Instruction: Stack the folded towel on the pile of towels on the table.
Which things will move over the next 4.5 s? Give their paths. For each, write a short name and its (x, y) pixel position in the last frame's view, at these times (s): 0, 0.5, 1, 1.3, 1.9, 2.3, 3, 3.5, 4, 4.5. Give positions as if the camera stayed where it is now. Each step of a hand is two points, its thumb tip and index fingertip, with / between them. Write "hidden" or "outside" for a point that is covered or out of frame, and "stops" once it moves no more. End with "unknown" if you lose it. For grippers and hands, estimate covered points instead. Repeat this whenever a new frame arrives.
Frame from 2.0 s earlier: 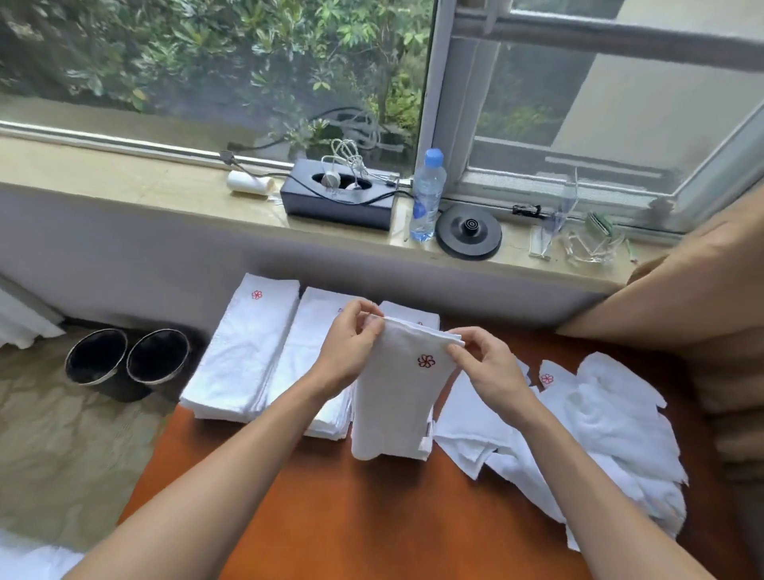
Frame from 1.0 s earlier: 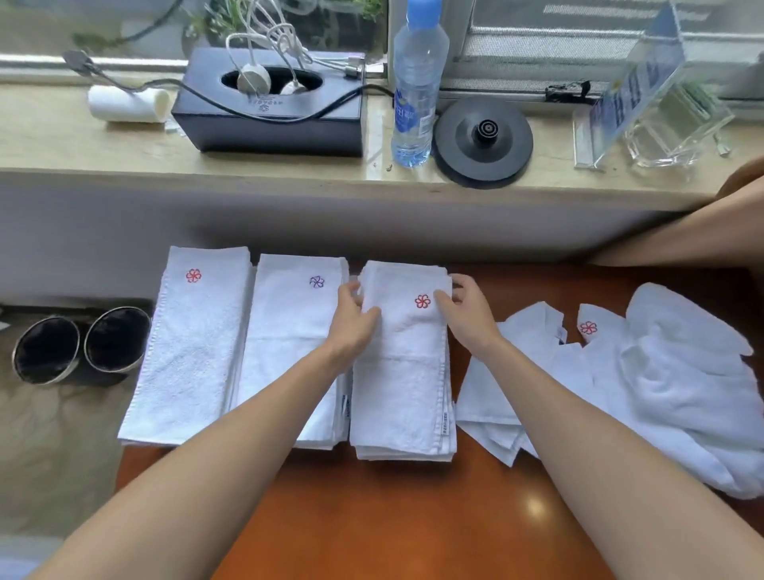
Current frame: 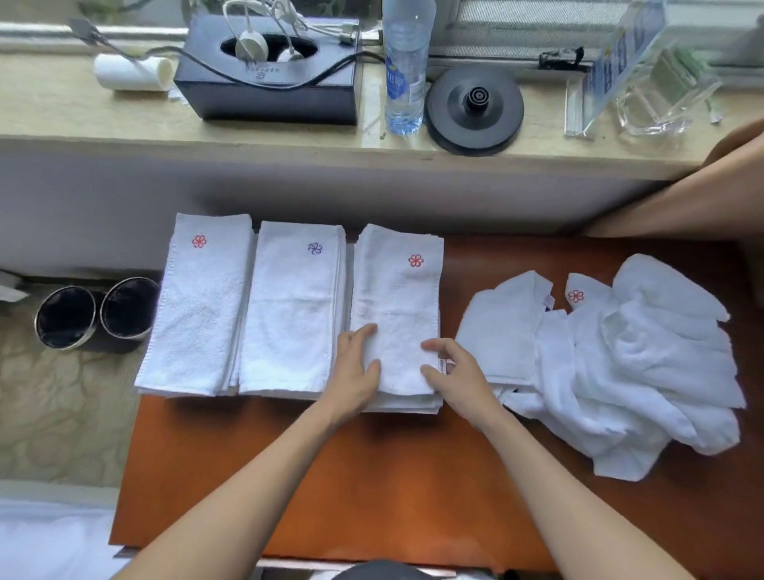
white towel with faded flower: hidden hidden hidden hidden hidden hidden (695, 380) outside outside outside
left hand: (373, 362)/(374, 327) (367, 400)/(370, 368) (390, 462)/(393, 423) (473, 518)/(479, 472) (705, 573)/(715, 528) outside (716, 427)/(714, 395) outside outside outside
right hand: (425, 368)/(421, 347) (432, 394)/(427, 373) (477, 467)/(468, 442) (549, 551)/(543, 516) outside outside (722, 399)/(711, 391) outside outside outside

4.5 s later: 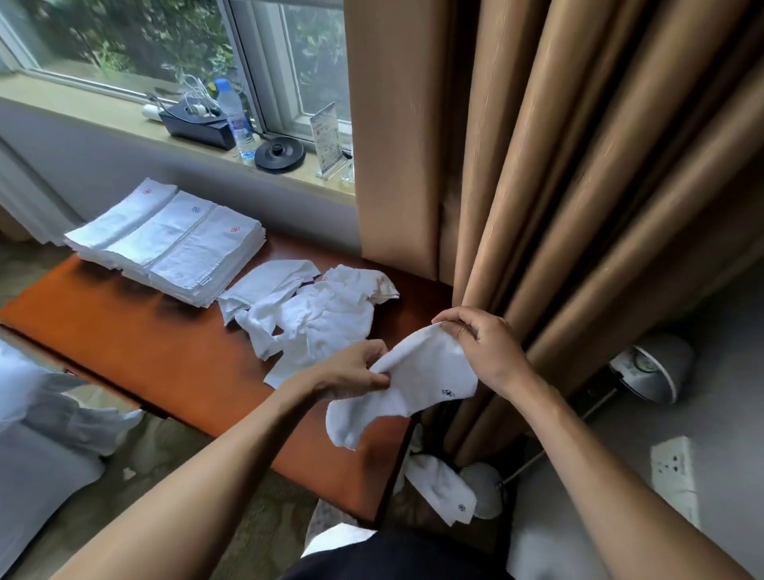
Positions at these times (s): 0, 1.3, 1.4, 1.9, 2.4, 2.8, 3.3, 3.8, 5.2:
white towel with faded flower: (403, 383) (422, 419) (429, 423) (428, 423) (431, 425) (429, 428) (419, 437) (414, 408) (403, 447)
left hand: (385, 380)/(380, 373) (424, 379)/(418, 379) (431, 385)/(424, 388) (433, 378)/(436, 394) (431, 386)/(432, 396) (435, 410)/(432, 394) (425, 395)/(413, 387) (407, 371)/(416, 367) (438, 393)/(436, 399)
right hand: (444, 322)/(433, 322) (428, 385)/(424, 377) (431, 392)/(428, 380) (442, 394)/(447, 381) (435, 395)/(441, 386) (442, 397)/(437, 385) (426, 392)/(433, 380) (425, 381)/(424, 374) (439, 402)/(438, 375)

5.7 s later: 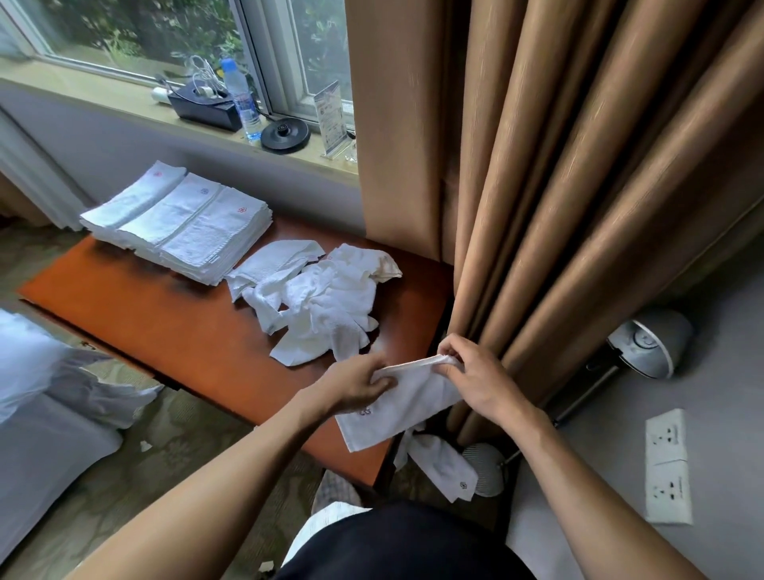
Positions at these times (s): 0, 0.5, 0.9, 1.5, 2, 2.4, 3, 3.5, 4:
white towel with faded flower: (396, 401) (401, 396) (420, 398) (417, 387) (426, 373) (414, 376) (312, 355) (163, 321) (83, 299)
left hand: (392, 379)/(382, 375) (412, 374)/(409, 363) (404, 350)/(410, 344) (415, 333)/(410, 340) (423, 331)/(419, 345) (410, 338)/(412, 351) (286, 336)/(291, 296) (140, 301)/(129, 299) (56, 273)/(56, 276)
right hand: (432, 364)/(441, 361) (432, 367)/(427, 365) (411, 364)/(411, 366) (423, 341)/(413, 336) (431, 336)/(421, 340) (415, 342)/(405, 351) (317, 315)/(321, 332) (187, 282)/(189, 298) (115, 257)/(103, 263)

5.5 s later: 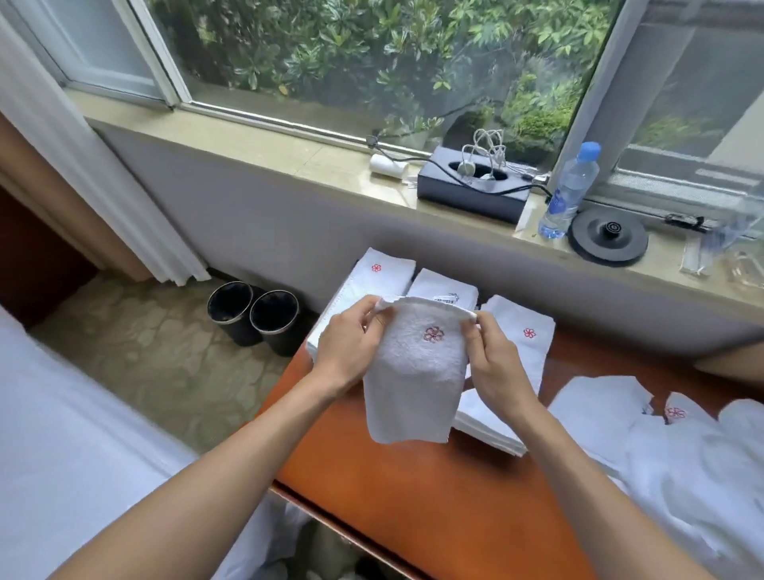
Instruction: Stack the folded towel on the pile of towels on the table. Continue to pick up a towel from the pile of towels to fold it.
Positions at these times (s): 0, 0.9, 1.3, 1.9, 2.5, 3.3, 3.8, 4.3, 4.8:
white towel with faded flower: (414, 371) (427, 332) (427, 334) (427, 329) (422, 333) stops
left hand: (387, 305)/(382, 323) (428, 261)/(418, 276) (413, 308)/(412, 285) (380, 361)/(387, 355) (478, 448)/(499, 425) outside outside outside outside
right hand: (466, 315)/(457, 329) (472, 280)/(466, 290) (445, 320)/(459, 314) (433, 379)/(446, 364) (539, 485)/(550, 473) outside outside outside outside

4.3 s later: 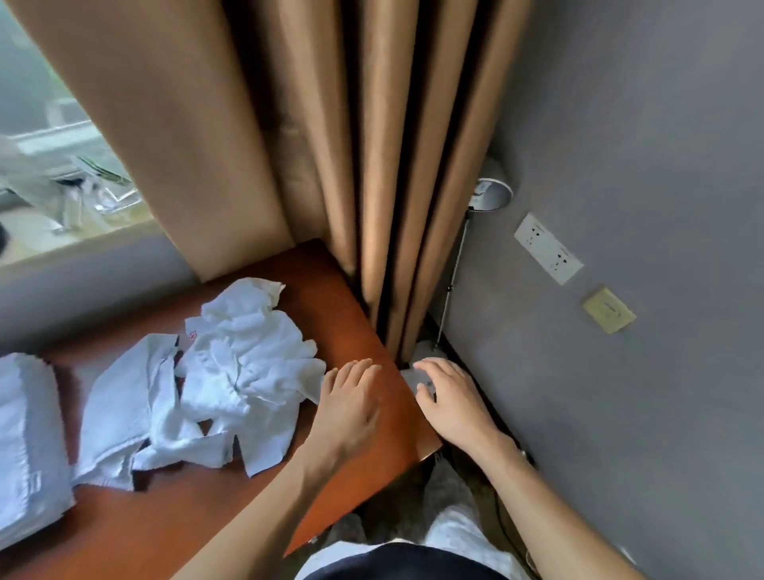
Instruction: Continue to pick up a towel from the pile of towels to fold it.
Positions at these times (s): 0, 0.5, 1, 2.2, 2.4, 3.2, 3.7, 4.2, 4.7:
white towel with dark flower: hidden hidden (244, 391) (234, 395) (231, 389) (275, 364) (345, 311) (408, 328) (433, 354)
left hand: (371, 401)/(378, 368) (352, 393)/(332, 365) (286, 418)/(264, 400) (244, 404)/(234, 393) (229, 400)/(228, 391) (173, 373)/(202, 356) (289, 356)/(285, 319) (391, 342)/(375, 306) (403, 321)/(402, 321)
right hand: (420, 382)/(414, 361) (370, 353)/(353, 345) (294, 383)/(277, 376) (272, 371)/(256, 373) (271, 370)/(255, 373) (248, 318)/(251, 310) (333, 275)/(348, 279) (386, 304)/(360, 303) (401, 319)/(384, 306)

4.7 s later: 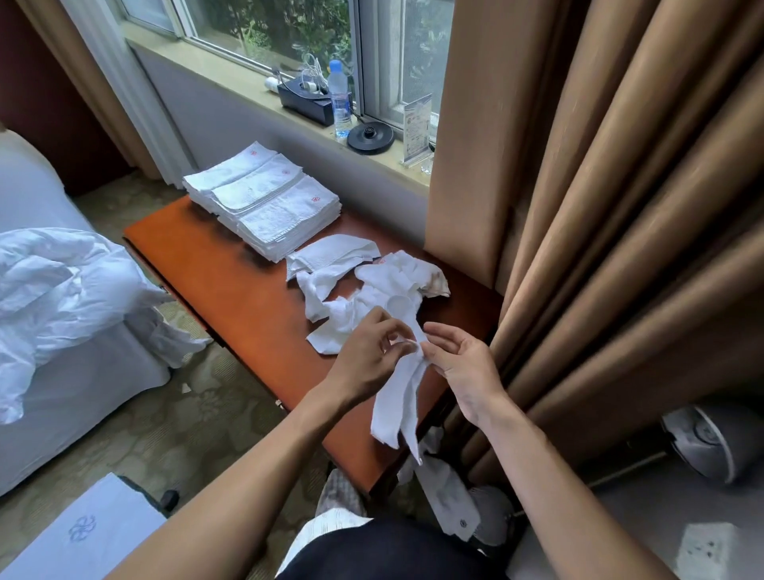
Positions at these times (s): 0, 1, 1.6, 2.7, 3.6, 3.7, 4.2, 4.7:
white towel with dark flower: (401, 389) (391, 391) (402, 354) (413, 321) (423, 346) (420, 351) (414, 356) (417, 357)
left hand: (413, 344)/(413, 343) (400, 338)/(394, 335) (381, 319)/(361, 318) (393, 299)/(379, 257) (389, 347)/(383, 362) (381, 346)/(374, 360) (342, 347)/(356, 342) (357, 330)/(355, 324)
right hand: (419, 348)/(422, 328) (400, 344)/(401, 320) (438, 322)/(434, 298) (450, 299)/(430, 294) (496, 298)/(493, 295) (495, 306)/(494, 304) (494, 327)/(493, 333) (502, 340)/(500, 346)

